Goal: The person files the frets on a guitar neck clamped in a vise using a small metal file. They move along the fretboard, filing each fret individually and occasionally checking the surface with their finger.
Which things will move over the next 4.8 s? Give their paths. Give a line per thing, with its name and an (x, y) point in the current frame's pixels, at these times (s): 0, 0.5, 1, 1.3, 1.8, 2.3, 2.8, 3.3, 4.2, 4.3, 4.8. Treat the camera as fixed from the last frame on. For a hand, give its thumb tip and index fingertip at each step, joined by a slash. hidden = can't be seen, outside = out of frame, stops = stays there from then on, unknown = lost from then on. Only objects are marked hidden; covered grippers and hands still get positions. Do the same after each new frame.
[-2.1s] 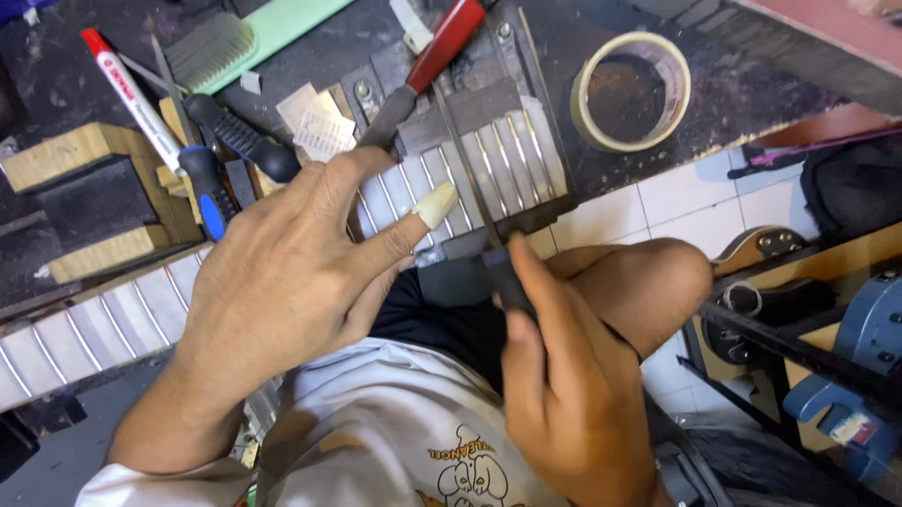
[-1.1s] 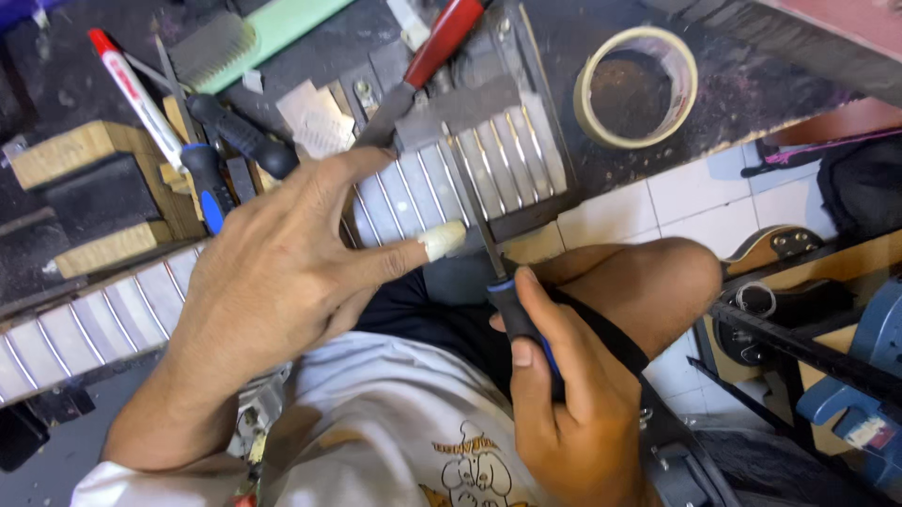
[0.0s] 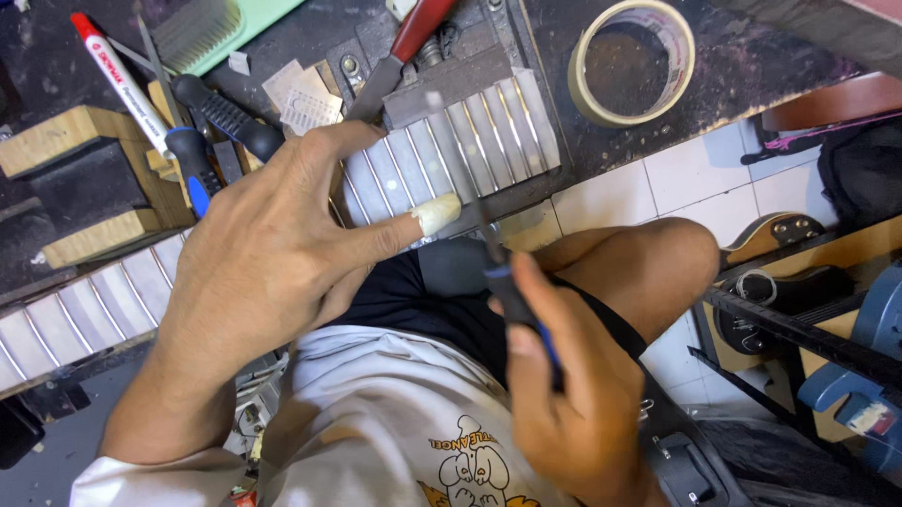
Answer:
small metal file with black and blue handle: (489, 239) (520, 271) (496, 225) (475, 163) (490, 212) (498, 217) (521, 286) (547, 247) (474, 184) (511, 283) (490, 234)
left hand: (381, 224)/(447, 201) (414, 235)/(460, 193) (386, 201)/(463, 165) (381, 207)/(463, 166) (388, 202)/(454, 163) (362, 201)/(471, 188) (395, 208)/(436, 181) (358, 206)/(458, 182) (404, 200)/(448, 150) (386, 200)/(440, 159) (381, 210)/(451, 158)
right hand: (519, 335)/(512, 269) (570, 371)/(562, 299) (523, 325)/(519, 250) (512, 280)/(507, 204) (525, 314)/(519, 238) (538, 321)/(530, 254) (552, 362)/(541, 300) (585, 343)/(596, 268) (488, 319)/(472, 235) (509, 357)/(496, 297) (541, 356)/(512, 270)

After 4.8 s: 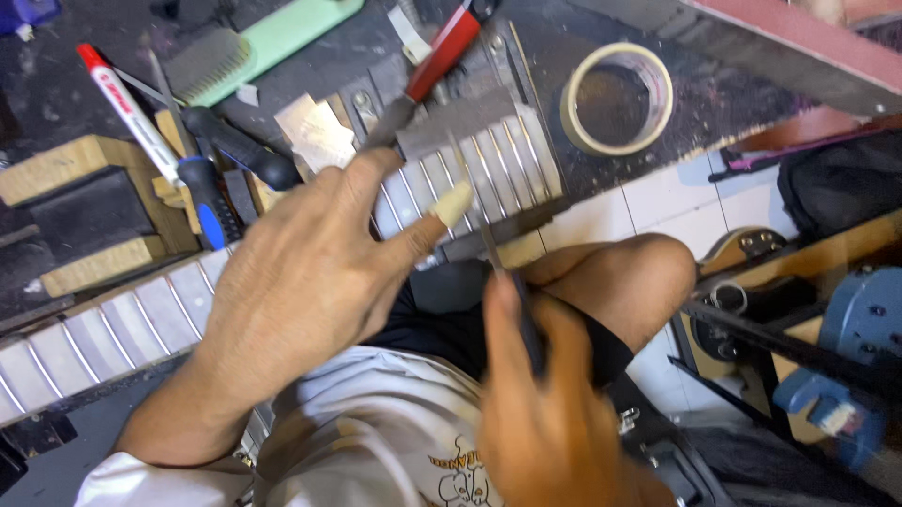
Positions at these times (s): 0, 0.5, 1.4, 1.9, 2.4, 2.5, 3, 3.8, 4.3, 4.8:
small metal file with black and blue handle: (493, 256) (481, 219) (534, 312) (520, 276) (488, 195) (514, 221) (503, 273) (429, 308) (537, 280) (502, 204)
left hand: (391, 236)/(457, 188) (406, 240)/(452, 197) (393, 239)/(475, 208) (400, 231)/(474, 187) (423, 229)/(453, 185) (405, 234)/(453, 186) (452, 271)/(447, 196) (449, 268)/(443, 194) (453, 254)/(463, 219) (456, 240)/(467, 183)
right hand: (546, 370)/(516, 290) (497, 327)/(503, 266) (542, 393)/(547, 347) (544, 363)/(543, 305) (512, 310)/(511, 227) (519, 325)/(529, 243) (545, 363)/(553, 296) (527, 413)/(511, 400) (565, 377)/(567, 320) (525, 299)/(534, 224)

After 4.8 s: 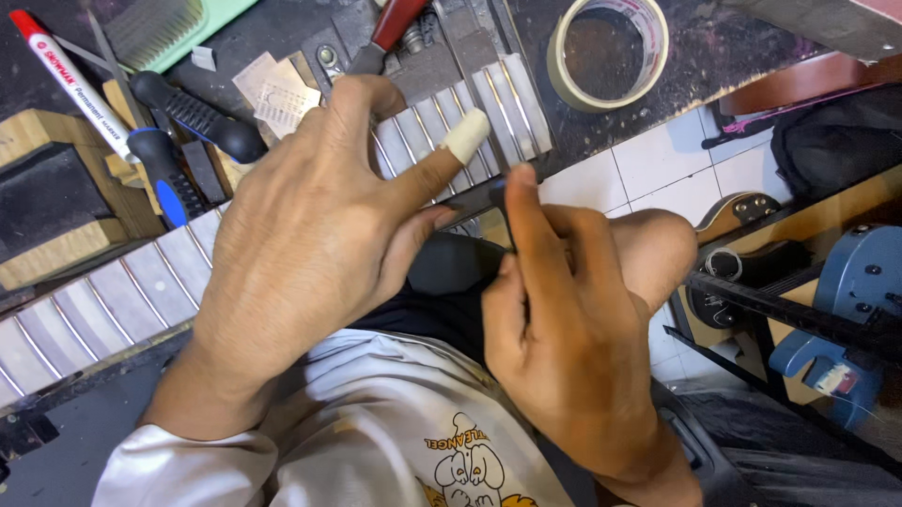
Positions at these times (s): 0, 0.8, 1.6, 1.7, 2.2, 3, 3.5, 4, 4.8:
small metal file with black and blue handle: (493, 166) (503, 166) (529, 235) (507, 176) (506, 184) (504, 171) (533, 238) (548, 271) (531, 243)
left hand: (446, 209)/(454, 145) (442, 208)/(446, 143) (443, 203)/(462, 144) (443, 207)/(451, 151) (437, 210)/(447, 139) (438, 215)/(443, 164) (435, 191)/(482, 156) (449, 190)/(473, 151) (441, 203)/(458, 145)
right hand: (522, 269)/(529, 186) (526, 280)/(515, 206) (556, 321)/(560, 255) (527, 290)/(537, 219) (523, 288)/(542, 199) (531, 284)/(522, 202) (544, 324)/(550, 264) (560, 350)/(570, 294) (542, 325)/(545, 263)

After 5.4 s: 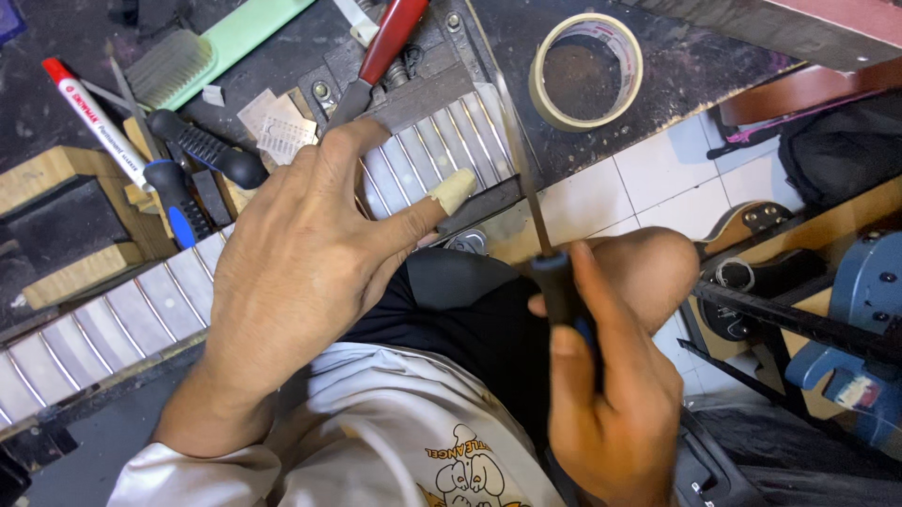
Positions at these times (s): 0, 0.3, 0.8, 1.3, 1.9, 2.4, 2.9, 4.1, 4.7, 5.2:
small metal file with black and blue handle: (540, 228) (513, 250) (487, 183) (506, 224) (508, 238) (486, 187) (489, 179) (501, 218) (515, 265) (518, 248)
left hand: (430, 216)/(451, 176) (433, 218)/(464, 184) (412, 213)/(450, 168) (417, 221)/(440, 156) (416, 207)/(428, 195) (416, 216)/(441, 193) (415, 227)/(440, 194) (426, 237)/(436, 208) (424, 214)/(440, 195) (423, 204)/(445, 186)
right hand: (555, 331)/(574, 254) (558, 337)/(547, 275) (520, 280)/(505, 214) (545, 301)/(532, 239) (564, 304)/(547, 247) (532, 284)/(525, 219) (521, 273)/(518, 201) (550, 299)/(533, 235) (558, 340)/(547, 278) (539, 326)/(523, 281)

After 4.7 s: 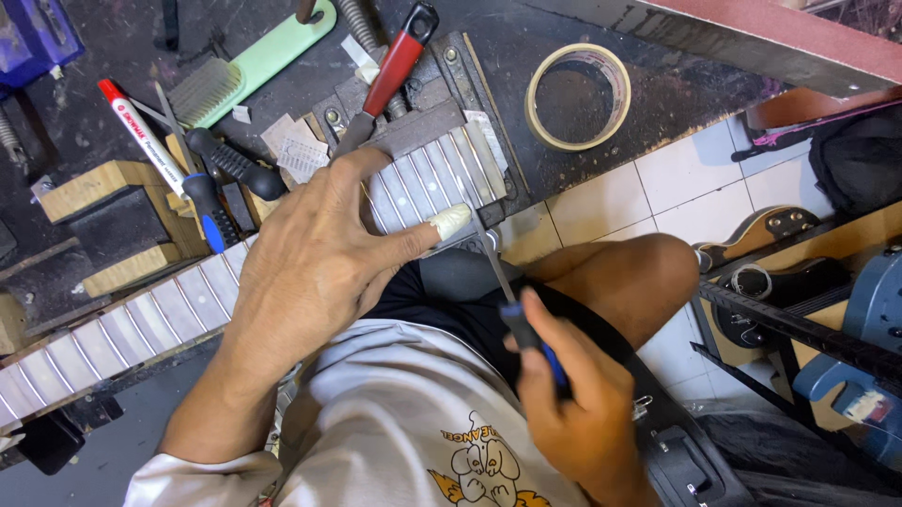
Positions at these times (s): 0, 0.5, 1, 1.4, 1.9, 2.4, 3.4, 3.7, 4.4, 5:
small metal file with black and blue handle: (502, 279) (504, 265) (512, 277) (476, 200) (489, 227) (520, 282) (479, 191) (501, 235) (407, 186) (344, 192)
left hand: (420, 233)/(434, 216) (418, 226)/(437, 210) (390, 241)/(454, 212) (408, 240)/(445, 192) (414, 235)/(429, 187) (391, 230)/(465, 183) (413, 236)/(441, 183) (396, 215)/(473, 178) (381, 255)/(374, 186) (350, 275)/(327, 207)
right hand: (537, 348)/(529, 292) (520, 334)/(505, 295) (525, 349)/(528, 318) (502, 297)/(481, 236) (504, 292)/(488, 227) (557, 342)/(548, 287) (514, 268)/(506, 201) (545, 311)/(536, 249) (429, 258)/(444, 188) (374, 256)/(377, 215)

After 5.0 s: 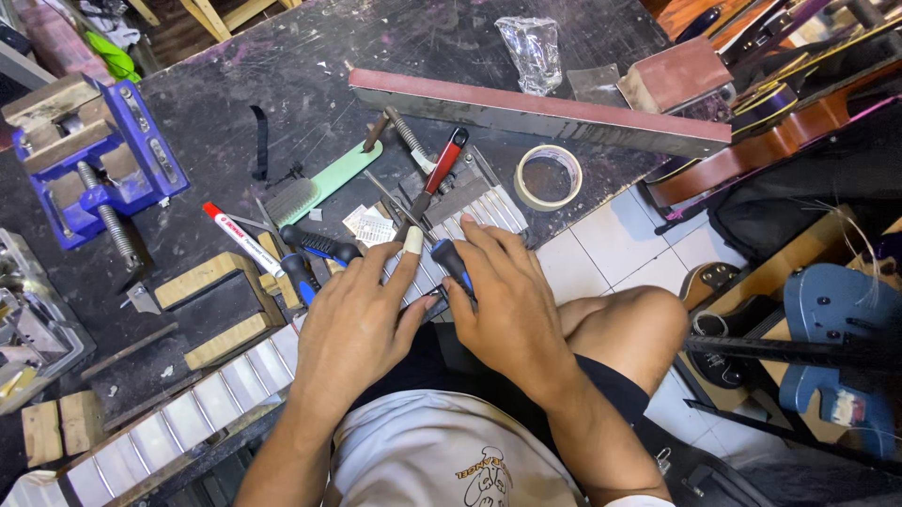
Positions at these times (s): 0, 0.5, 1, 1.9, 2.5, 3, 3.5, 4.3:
small metal file with black and blue handle: (430, 237) (431, 233) (434, 238) (438, 231) (525, 240) (499, 284) (489, 257) (500, 310)
left hand: (432, 301)/(413, 253) (433, 298)/(419, 233) (426, 303)/(417, 256) (428, 289)/(416, 252) (429, 297)/(417, 235) (428, 296)/(420, 235) (428, 288)/(416, 243) (419, 294)/(452, 282)
right hand: (453, 279)/(453, 249) (451, 278)/(454, 241) (453, 277)/(455, 242) (454, 266)/(459, 232) (516, 293)/(529, 255) (505, 330)/(503, 304) (501, 306)/(498, 272) (533, 370)/(523, 313)

